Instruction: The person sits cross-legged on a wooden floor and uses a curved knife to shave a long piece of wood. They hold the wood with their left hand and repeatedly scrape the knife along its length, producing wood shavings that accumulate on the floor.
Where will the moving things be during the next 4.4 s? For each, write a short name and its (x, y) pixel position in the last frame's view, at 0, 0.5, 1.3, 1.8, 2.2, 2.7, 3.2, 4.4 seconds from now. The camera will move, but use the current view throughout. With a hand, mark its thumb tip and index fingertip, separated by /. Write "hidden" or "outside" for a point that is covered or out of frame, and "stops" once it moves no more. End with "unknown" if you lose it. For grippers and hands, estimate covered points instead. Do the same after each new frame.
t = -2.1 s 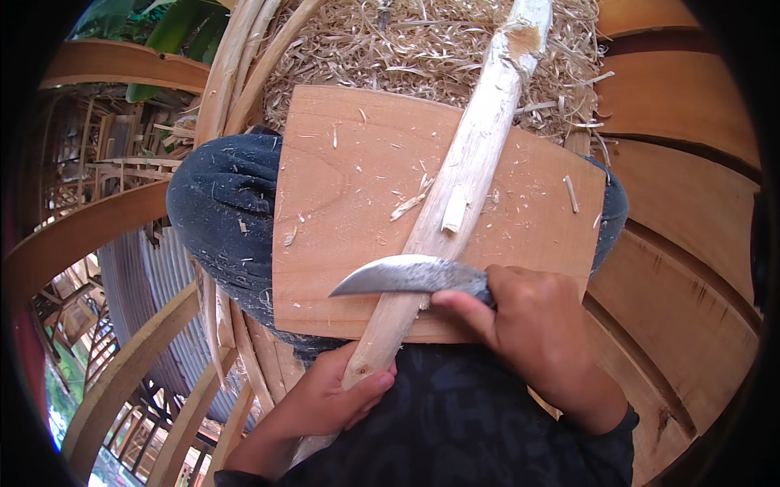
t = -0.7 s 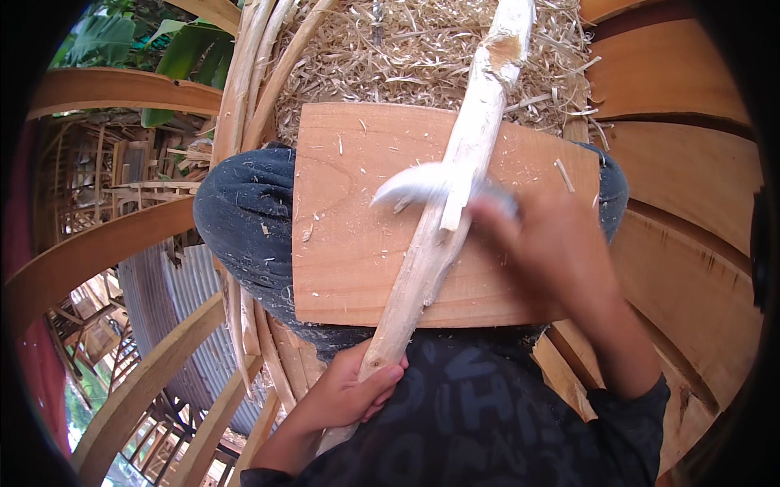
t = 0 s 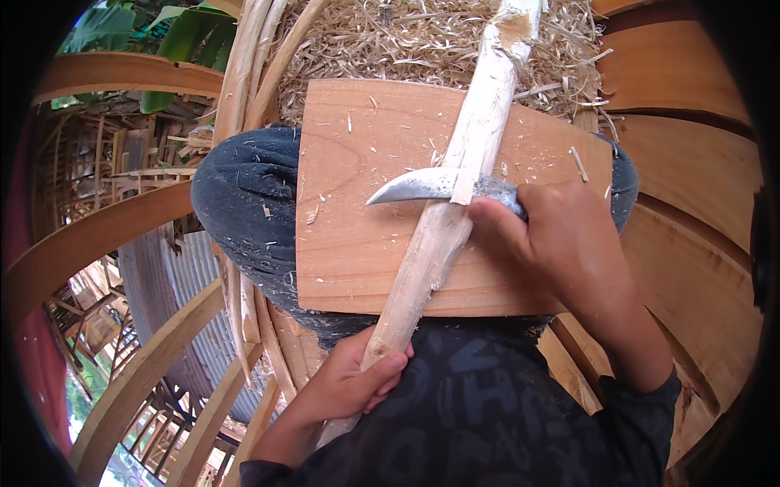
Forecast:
curved knife: (475, 187) (501, 161) (475, 237) (471, 245) (468, 255) (485, 234) (480, 239) (488, 235)
long pale piece of wood: (475, 144) (481, 125) (484, 161) (479, 158) (481, 158) (482, 158) (485, 158) (496, 156)
left hand: (402, 357)/(407, 357) (394, 362)/(399, 362) (377, 376)/(372, 362) (378, 374)/(374, 362) (380, 370)/(375, 359) (379, 369)/(377, 357) (384, 371)/(379, 359) (387, 363)/(380, 355)
right hand: (499, 176)/(548, 205) (539, 216)/(538, 226) (491, 288)/(507, 265) (488, 293)/(504, 269) (491, 320)/(490, 304) (516, 311)/(507, 296) (493, 298)/(502, 274) (499, 291)/(510, 266)

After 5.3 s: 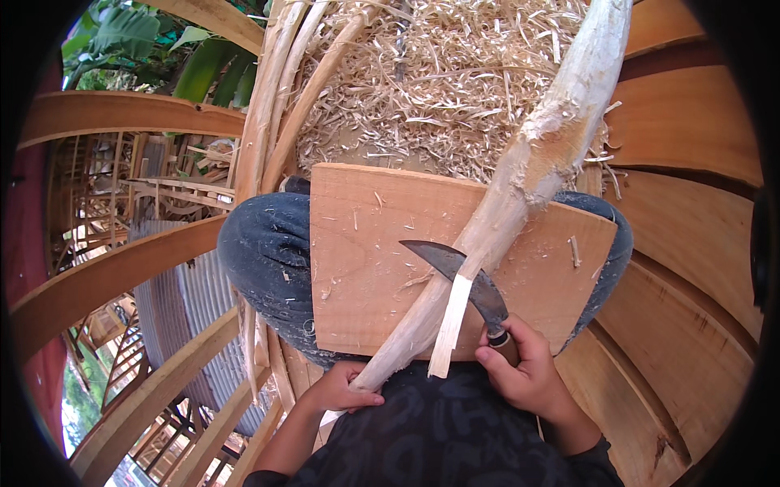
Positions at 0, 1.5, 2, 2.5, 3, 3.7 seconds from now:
curved knife: (483, 290) (485, 286) (424, 330) (488, 278) (486, 276) (494, 269)
right hand: (479, 353)/(485, 340) (477, 338)/(495, 319) (466, 362)/(470, 345) (481, 337)/(496, 314) (473, 341)/(482, 323) (483, 328)/(501, 306)

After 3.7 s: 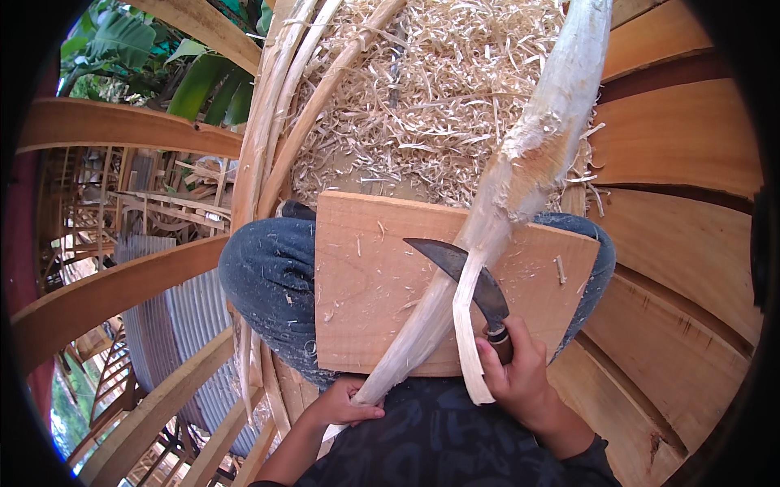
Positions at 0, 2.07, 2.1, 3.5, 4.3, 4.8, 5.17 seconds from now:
curved knife: (486, 290) (491, 272) (492, 271) (422, 344) (430, 330) (495, 262) (489, 271)
long pale piece of wood: (491, 226) (488, 210) (487, 210) (502, 208) stops
right hand: (477, 344)/(493, 324) (483, 340)/(482, 326) (482, 339)/(484, 323) (455, 367)/(457, 345) (461, 361)/(465, 336) (492, 306)/(504, 285) (492, 333)/(489, 318)

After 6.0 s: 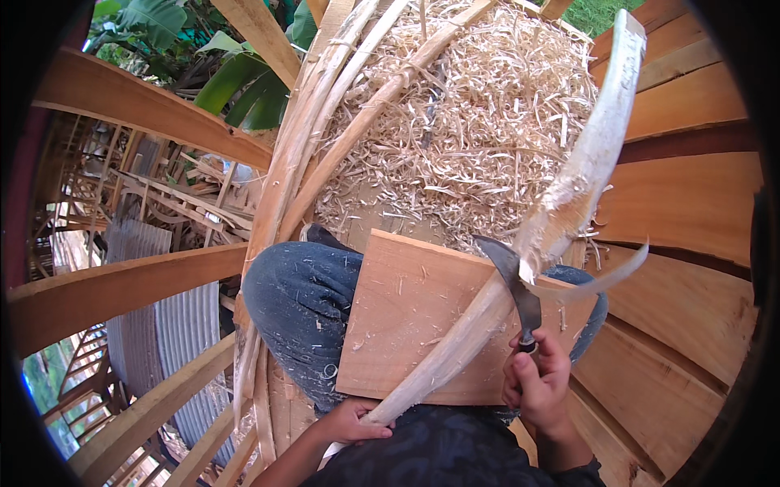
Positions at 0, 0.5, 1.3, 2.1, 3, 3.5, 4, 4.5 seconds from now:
curved knife: (524, 296) (511, 308) (512, 306) (517, 306) (475, 335) (452, 356) (627, 265) (566, 323)
long pale piece of wood: (528, 247) (525, 250) (520, 250) (520, 248) (523, 248) (519, 248) (519, 248) (509, 247)
right hand: (517, 356)/(514, 340) (499, 349)/(516, 331) (501, 347)/(517, 329) (503, 345)/(519, 328) (485, 381)/(490, 366) (489, 377)/(491, 367) (598, 325)/(588, 320) (541, 344)/(546, 350)

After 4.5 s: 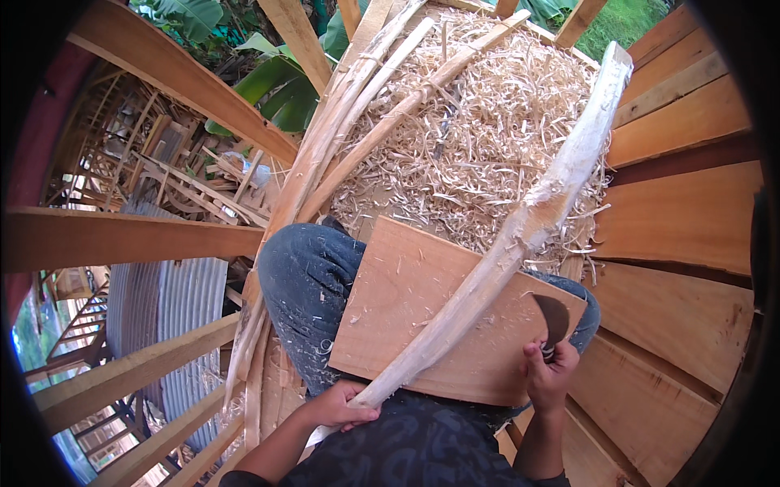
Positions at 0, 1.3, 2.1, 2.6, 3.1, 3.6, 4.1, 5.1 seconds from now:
curved knife: (556, 324) (458, 349) (524, 287) (535, 262) (463, 326) (531, 286) (515, 294) (483, 315)
long pale piece of wood: (507, 253) (492, 254) (503, 255) (495, 267) (503, 261) (499, 270) (493, 263) (486, 262)
left hand: (378, 415)/(376, 414) (382, 411)/(374, 415) (384, 412)/(377, 410) (384, 414)/(377, 406) (384, 412)/(375, 405) (376, 414)/(368, 405) (371, 417)/(365, 404) (371, 413)/(367, 394)
right hand: (530, 342)/(535, 350) (447, 361)/(491, 370) (511, 305)/(541, 332) (520, 270)/(555, 299) (481, 321)/(512, 335) (531, 335)/(522, 328) (507, 337)/(515, 324) (502, 356)/(494, 352)

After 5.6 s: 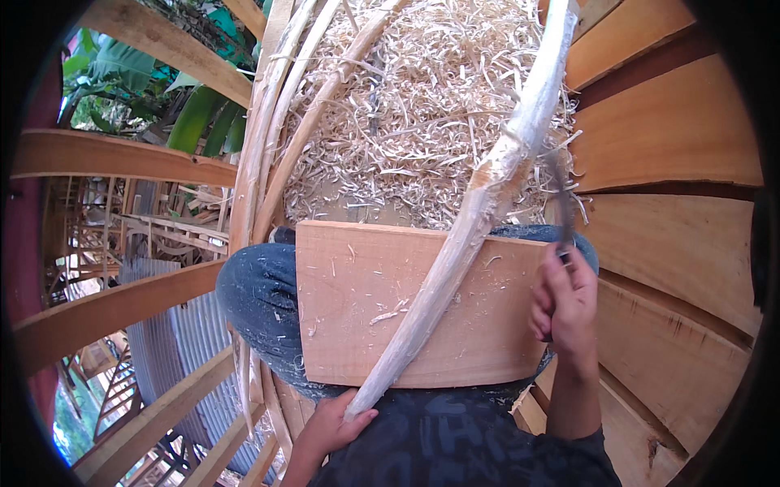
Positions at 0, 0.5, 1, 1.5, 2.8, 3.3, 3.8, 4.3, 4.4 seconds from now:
curved knife: (564, 219) (493, 262) (478, 279) (494, 290) (441, 318) (490, 225) (484, 260) (431, 341) (436, 325)
long pale piece of wood: (472, 228) (469, 220) (475, 219) (448, 226) (437, 223) (441, 215) (443, 216) (436, 221) (429, 221)
left hand: (376, 415)/(366, 399) (376, 415)/(369, 400) (378, 415)/(369, 401) (371, 412)/(365, 420) (369, 406)/(376, 412) (371, 408)/(375, 412) (362, 410)/(366, 414) (364, 418)/(359, 417) (364, 417)/(359, 417)
right hand: (494, 314)/(492, 315) (495, 326)/(493, 328) (500, 331)/(502, 325) (494, 327)/(496, 330) (434, 337)/(492, 334) (475, 246)/(530, 257) (505, 301)/(503, 293) (478, 367)/(467, 345) (480, 351)/(471, 332)

